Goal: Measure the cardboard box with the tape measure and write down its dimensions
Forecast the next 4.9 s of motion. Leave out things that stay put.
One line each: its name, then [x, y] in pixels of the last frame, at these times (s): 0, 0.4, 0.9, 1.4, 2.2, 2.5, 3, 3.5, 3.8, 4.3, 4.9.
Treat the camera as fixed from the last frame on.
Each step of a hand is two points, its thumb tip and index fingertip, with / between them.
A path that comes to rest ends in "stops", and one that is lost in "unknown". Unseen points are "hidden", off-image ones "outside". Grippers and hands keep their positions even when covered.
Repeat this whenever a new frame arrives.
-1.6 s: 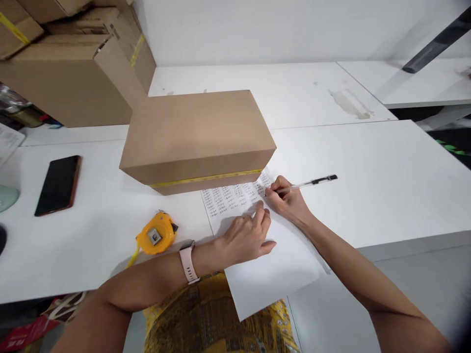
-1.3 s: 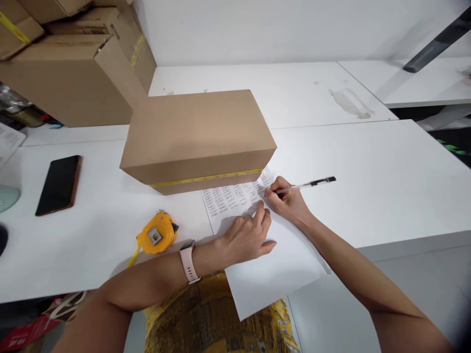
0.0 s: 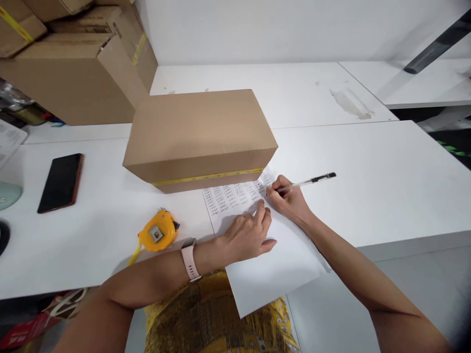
black and clear pen: [302, 182] [303, 183] [303, 182] [304, 182] [305, 181] [305, 181] [305, 181] [307, 180] [335, 184] [297, 201] [297, 201]
yellow tape measure: [158, 232] [158, 232] [158, 232] [158, 232] [158, 232] [158, 232] [158, 232] [158, 232] [158, 232] [153, 232] [202, 258]
left hand: [274, 241]/[265, 210] [273, 240]/[265, 210] [273, 240]/[265, 210] [273, 239]/[266, 210] [273, 240]/[266, 210] [273, 240]/[265, 210] [273, 240]/[266, 210] [273, 240]/[266, 210] [272, 240]/[266, 211] [214, 239]/[213, 224] [207, 287]/[205, 251]
right hand: [265, 191]/[276, 194] [266, 190]/[276, 193] [266, 190]/[277, 193] [267, 189]/[277, 193] [269, 189]/[278, 192] [269, 188]/[278, 192] [270, 188]/[279, 192] [269, 188]/[279, 192] [297, 169]/[300, 170] [310, 177]/[300, 164] [303, 211]/[290, 206]

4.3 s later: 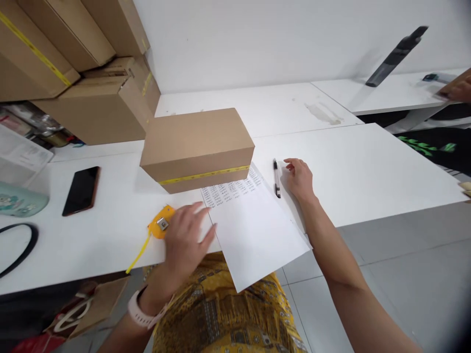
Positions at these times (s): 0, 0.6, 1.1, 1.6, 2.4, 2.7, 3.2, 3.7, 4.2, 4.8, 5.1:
yellow tape measure: [161, 223] [203, 244] [171, 202] [121, 141] [131, 138] [131, 138] [132, 164] [219, 203] [224, 203] [226, 202] [158, 210]
left hand: [212, 223]/[210, 210] [206, 256]/[205, 232] [161, 221]/[161, 190] [105, 130]/[124, 136] [112, 124]/[134, 131] [113, 125]/[133, 132] [116, 170]/[142, 169] [217, 200]/[226, 197] [218, 190]/[226, 192] [220, 194]/[227, 191] [151, 213]/[144, 199]
right hand: [292, 174]/[282, 163] [278, 192]/[269, 191] [282, 163]/[281, 172] [237, 121]/[247, 124] [234, 127]/[238, 120] [234, 127]/[239, 120] [239, 109]/[250, 114] [198, 107]/[206, 111] [199, 114]/[208, 122] [198, 96]/[205, 109] [258, 98]/[246, 116]

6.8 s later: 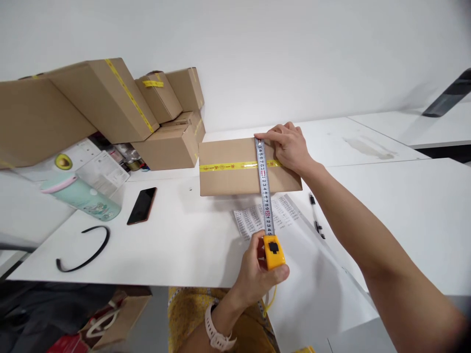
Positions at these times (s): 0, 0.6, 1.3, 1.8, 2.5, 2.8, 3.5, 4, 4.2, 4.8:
black and clear pen: [316, 215] [316, 215] [316, 215] [314, 209] [355, 234] [331, 236] [330, 214] [324, 214] stops
yellow tape measure: [274, 254] [273, 320] [273, 341] [207, 247] [204, 244] stops
cardboard box with yellow tape stripe: [249, 167] [238, 185] [239, 179] stops
white paper sheet with handwriting: [302, 270] [302, 270] [302, 270] [302, 270] [278, 264] [277, 274] stops
left hand: [288, 269]/[273, 239] outside/[273, 291] outside/[253, 281] [211, 251]/[210, 234] [277, 300]/[279, 267] [313, 275]/[301, 242] [307, 262]/[298, 237] stops
right hand: [271, 138]/[256, 137] [276, 190]/[268, 183] [290, 291]/[274, 277] [314, 215]/[318, 208] [366, 218]/[341, 226] [303, 218]/[304, 224] [294, 214]/[305, 222] stops

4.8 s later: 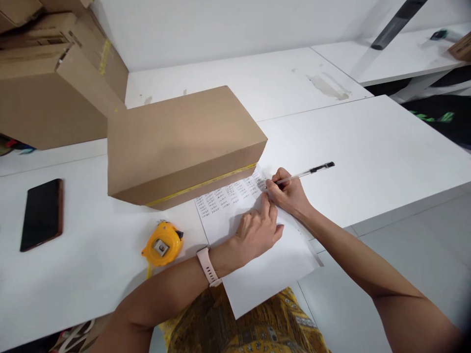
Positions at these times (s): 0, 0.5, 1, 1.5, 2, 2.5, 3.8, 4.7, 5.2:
black and clear pen: [300, 175] [299, 173] [299, 174] [301, 173] [300, 172] [301, 172] [302, 171] [302, 171] [296, 183]
right hand: [267, 182]/[275, 187] [267, 184]/[274, 188] [267, 183]/[275, 188] [269, 182]/[277, 187] [269, 182]/[277, 186] [270, 181]/[277, 186] [271, 181]/[279, 186] [271, 182]/[280, 186] [292, 167]/[283, 162]

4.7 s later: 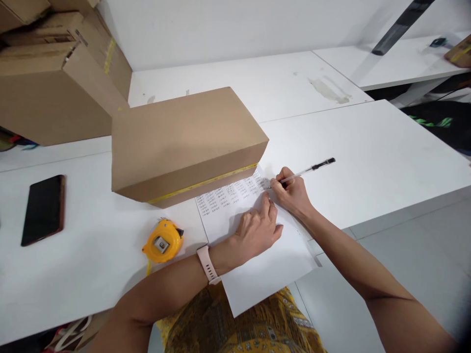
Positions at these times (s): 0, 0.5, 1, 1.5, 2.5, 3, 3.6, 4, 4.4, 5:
black and clear pen: [302, 172] [297, 187] [283, 194] stops
yellow tape measure: [163, 242] [163, 242] [165, 242] [168, 237] [166, 279] [37, 158] [68, 153] [71, 152] [65, 148] [41, 143]
left hand: [279, 224]/[270, 201] [279, 225]/[271, 203] [176, 248]/[168, 225] [176, 245]/[166, 221] [155, 311]/[169, 252] [0, 140]/[34, 141] [40, 135]/[80, 140] [39, 137]/[84, 142] [33, 133]/[77, 140] outside/[55, 136]
right hand: [271, 182]/[280, 186] [292, 169]/[284, 163] [301, 172]/[296, 155] [302, 171]/[293, 159] [270, 220]/[266, 216] [242, 93]/[258, 104] [233, 111]/[240, 117] [233, 111]/[241, 120] [233, 111]/[242, 119] [235, 109]/[249, 123]

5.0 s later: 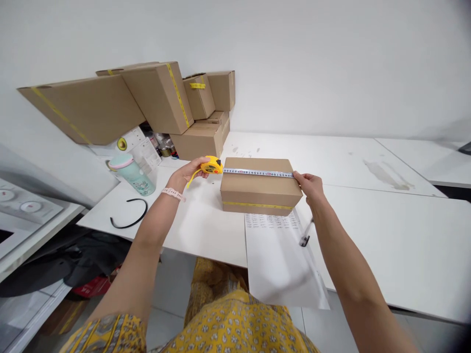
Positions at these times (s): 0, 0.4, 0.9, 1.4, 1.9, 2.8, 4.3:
yellow tape measure: [212, 166] [261, 243] [277, 223] [269, 225] [216, 202] [272, 247] [272, 267]
cardboard box with yellow tape stripe: [260, 185] [260, 185] [260, 185] [260, 185] [258, 184] [266, 181] [262, 175]
left hand: [211, 160]/[215, 164] [268, 254]/[271, 229] [286, 221]/[284, 218] [280, 234]/[276, 219] [225, 205]/[218, 192] [283, 263]/[277, 239] [285, 293]/[277, 252]
right hand: [291, 172]/[299, 181] [274, 157]/[276, 162] [268, 158]/[266, 165] [280, 139]/[274, 146] [298, 180]/[293, 171] [300, 157]/[291, 159] [284, 147]/[283, 150]

